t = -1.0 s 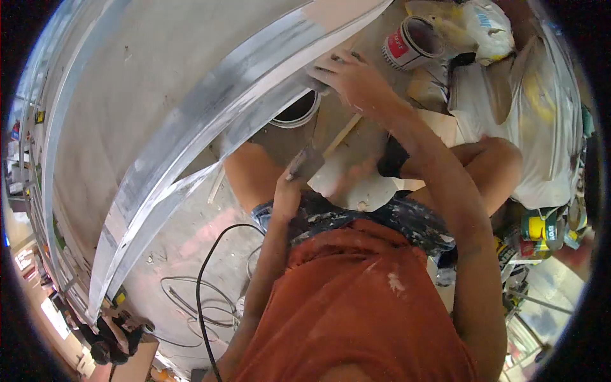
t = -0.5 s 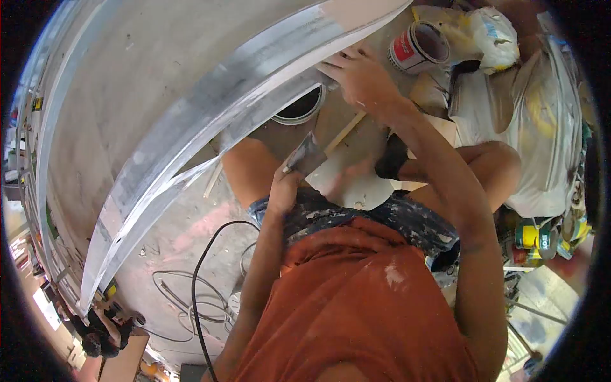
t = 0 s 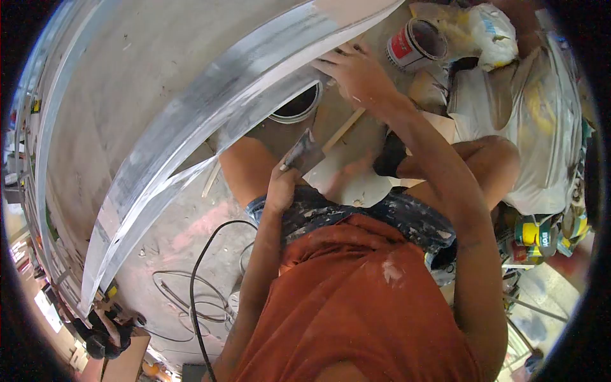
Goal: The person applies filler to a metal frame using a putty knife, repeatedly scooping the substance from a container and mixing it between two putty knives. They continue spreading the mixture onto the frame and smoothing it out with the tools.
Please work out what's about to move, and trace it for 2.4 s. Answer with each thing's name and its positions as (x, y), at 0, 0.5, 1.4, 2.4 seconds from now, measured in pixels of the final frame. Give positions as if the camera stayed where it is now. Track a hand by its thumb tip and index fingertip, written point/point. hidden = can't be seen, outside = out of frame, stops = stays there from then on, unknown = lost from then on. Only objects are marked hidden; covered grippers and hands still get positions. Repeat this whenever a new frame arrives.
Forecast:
wide metal putty knife: (303, 154) (305, 156) (339, 155) (319, 157)
smaller metal putty knife: (327, 76) (346, 88) (421, 110) (337, 53)
left hand: (298, 171)/(303, 149) (292, 164)/(300, 151) (332, 167)/(349, 152) (304, 163)/(311, 147)
right hand: (338, 77)/(317, 58) (361, 100)/(348, 79) (420, 114)/(411, 103) (342, 65)/(345, 49)

